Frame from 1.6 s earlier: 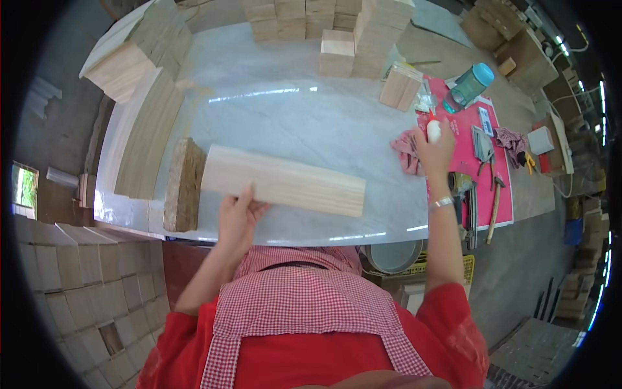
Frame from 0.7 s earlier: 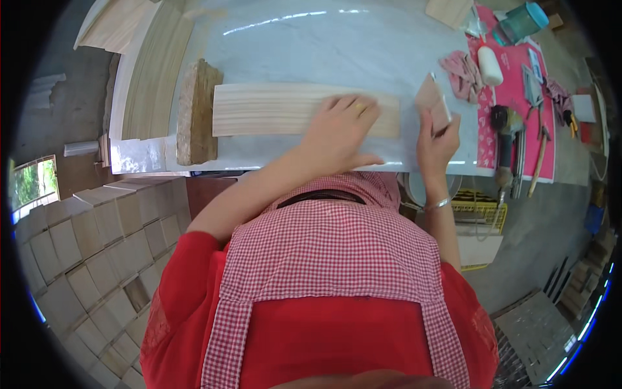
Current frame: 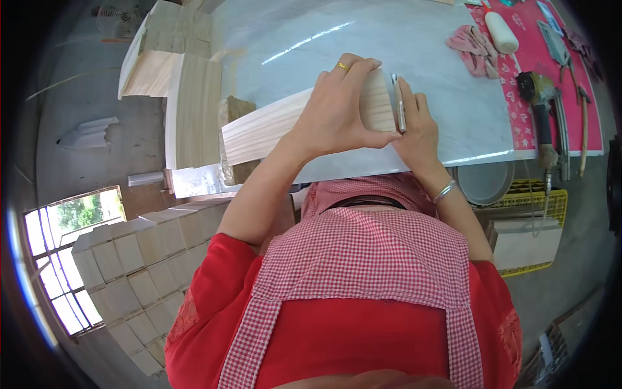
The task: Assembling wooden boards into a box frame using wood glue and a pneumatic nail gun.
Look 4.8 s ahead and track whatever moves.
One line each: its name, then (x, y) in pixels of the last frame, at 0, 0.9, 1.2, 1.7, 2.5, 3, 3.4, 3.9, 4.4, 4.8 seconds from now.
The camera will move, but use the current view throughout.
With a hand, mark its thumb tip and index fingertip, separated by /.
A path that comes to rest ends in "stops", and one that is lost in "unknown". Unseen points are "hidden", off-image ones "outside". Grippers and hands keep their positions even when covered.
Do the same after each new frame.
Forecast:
right hand: (396, 119)/(405, 79) (391, 122)/(399, 80) (390, 123)/(400, 80) (399, 153)/(403, 104) (403, 152)/(411, 100) (419, 89)/(406, 72) (394, 74)/(391, 92) (406, 87)/(399, 77) (401, 136)/(406, 116) (398, 136)/(406, 110)

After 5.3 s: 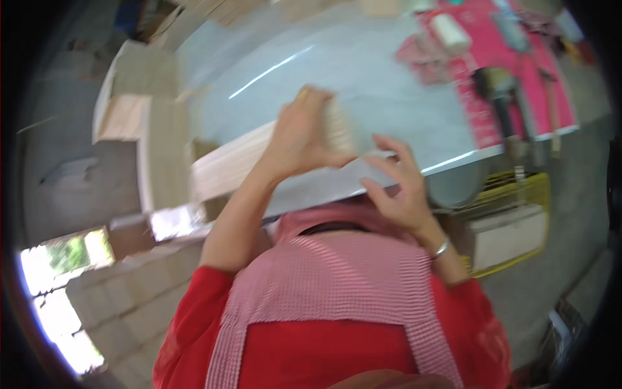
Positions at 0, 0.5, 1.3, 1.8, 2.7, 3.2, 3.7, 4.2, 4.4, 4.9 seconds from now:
long wooden board with attached end piece: (267, 148) (265, 147) (265, 147) (272, 138) (272, 138) (271, 141) (272, 141) (277, 162) (286, 151) (286, 158)
small square wooden board: (349, 129) hidden hidden hidden hidden hidden hidden (337, 110) (362, 101) (367, 130)
pneumatic nail gun: (500, 103) (506, 101) (461, 94) (416, 121) (411, 103) (391, 58) (388, 48) (519, 78) (523, 95) (521, 109)
left hand: (347, 151)/(331, 98) (349, 152)/(334, 99) (353, 146)/(337, 89) (364, 148)/(341, 90) (365, 143)/(331, 97) (366, 149)/(330, 104) (367, 149)/(330, 102) (295, 151)/(289, 137) (311, 162)/(312, 155) (327, 164)/(318, 147)
right hand: (377, 177)/(378, 153) (493, 116)/(511, 106) (479, 131)/(488, 107) (429, 156)/(437, 112) (421, 136)/(423, 87) (405, 90)/(408, 54) (405, 78)/(407, 43) (525, 113)/(530, 85) (524, 125)/(534, 102) (467, 53)/(486, 40)

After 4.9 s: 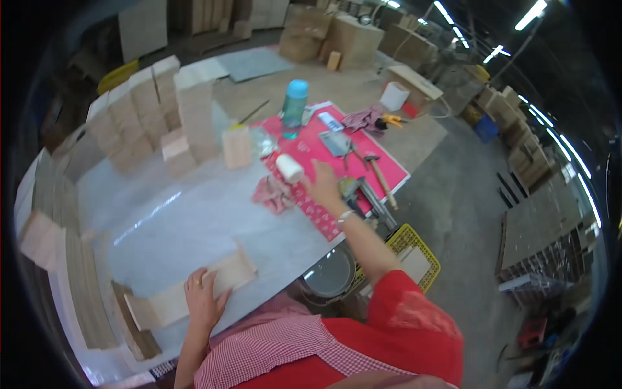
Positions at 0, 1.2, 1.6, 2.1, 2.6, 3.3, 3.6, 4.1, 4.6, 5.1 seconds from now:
small square wooden board: (246, 260) (250, 267) (247, 265) (249, 255) (250, 247) (245, 248) (245, 248) (227, 260) stops
white glue bottle with red nozzle: (289, 167) (286, 178) (233, 203) (179, 268) (156, 305) (147, 291) (141, 277) (295, 225) (288, 243) (266, 220)
left hand: (225, 293)/(215, 280) (197, 289)/(199, 302) (203, 290)/(201, 302) (236, 283)/(214, 263) (241, 280)/(219, 259) (239, 278)/(211, 255) (238, 282)/(214, 260) (220, 291)/(201, 268) stops
right hand: (303, 178)/(315, 162) (287, 181)/(301, 171) (241, 200)/(253, 185) (185, 259)/(188, 232) (162, 301)/(160, 270) (153, 285)/(151, 259) (142, 266)/(149, 244) (297, 221)/(303, 197) (291, 242)/(296, 212) (268, 218)/(276, 196)

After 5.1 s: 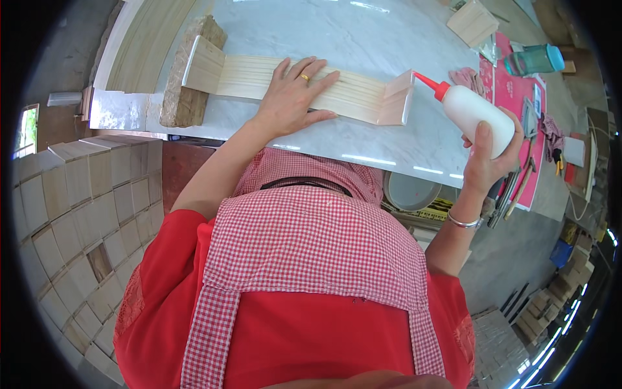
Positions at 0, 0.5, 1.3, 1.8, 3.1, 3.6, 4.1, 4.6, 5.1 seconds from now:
long wooden board with attached end piece: (301, 85) (307, 82) (304, 84) (288, 85) (289, 98) stops
plain long wooden board: hidden hidden hidden hidden outside (289, 23) (282, 51) (285, 68) (301, 71)
white glue bottle with red nozzle: (475, 118) (514, 119) (477, 140) (492, 76) (494, 85) stops
left hand: (331, 113)/(335, 74) (329, 113)/(334, 73) (329, 116)/(332, 75) (328, 112)/(330, 70) (241, 3)/outside (391, 121)/(420, 40) (377, 110)/(403, 41) (366, 118)/(394, 61) (374, 123)/(401, 66)
right hand: (484, 121)/(500, 111) (522, 123)/(525, 126) (495, 141)/(500, 126) (489, 82)/(498, 84) (424, 38)/(430, 2) (418, 81)/(412, 52) (421, 116)/(452, 79) (371, 129)/(398, 74) (371, 129)/(397, 76)

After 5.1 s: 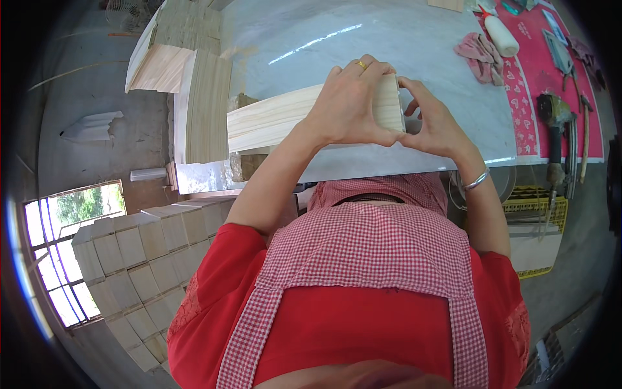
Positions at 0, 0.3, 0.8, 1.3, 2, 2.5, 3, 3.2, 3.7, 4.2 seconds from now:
crumpled pink rag: (481, 57) (481, 57) (481, 57) (481, 57) (481, 57) (473, 50) (453, 61) stops
left hand: (391, 132)/(389, 71) (392, 133)/(389, 71) (390, 133)/(390, 73) (391, 133)/(389, 73) (392, 134)/(387, 76) (390, 135)/(387, 76) (389, 132)/(387, 74) (388, 132)/(387, 74) (394, 130)/(389, 72) (403, 125)/(396, 70)
right hand: (397, 139)/(398, 81) (397, 139)/(398, 81) (398, 138)/(399, 82) (401, 156)/(403, 99) (411, 174)/(405, 126) (479, 55)/(482, 48) (430, 77)/(431, 54) (398, 131)/(399, 98) (482, 135)/(483, 128) (552, 132)/(569, 122)

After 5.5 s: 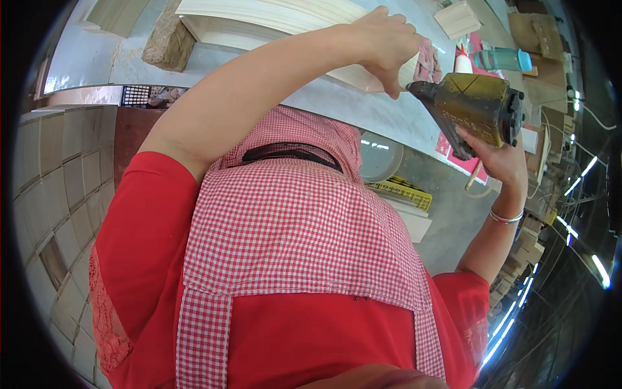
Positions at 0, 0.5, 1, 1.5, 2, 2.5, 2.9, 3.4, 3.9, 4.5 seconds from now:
long wooden board with attached end piece: (260, 39) (260, 39) (260, 39) (260, 39) (364, 106) (360, 112) (358, 104) (352, 102) stops
plain long wooden board: (309, 17) (307, 13) (305, 14) (312, 16) (386, 74) (390, 82) (387, 76) (384, 82) (385, 84) (382, 78)
pneumatic nail gun: (471, 110) (484, 77) (478, 67) (491, 102) (502, 148) (496, 118) (478, 79) (441, 38) (445, 48) (442, 44)
left hand: (391, 90)/(402, 51) (388, 91)/(398, 44) (388, 93)/(396, 46) (350, 111)/(363, 77) (363, 116)/(376, 82) (321, 93)/(332, 28) (326, 82)/(345, 14) (318, 75)/(344, 18) (339, 23)/(335, 32) (322, 75)/(337, 22)
right hand: (462, 130)/(468, 105) (473, 99)/(479, 79) (468, 85)/(473, 67) (477, 114)/(487, 97) (484, 167)/(496, 152) (482, 145)/(493, 125) (469, 112)/(478, 81) (437, 76)/(436, 40) (441, 88)/(442, 56) (437, 80)/(440, 50)

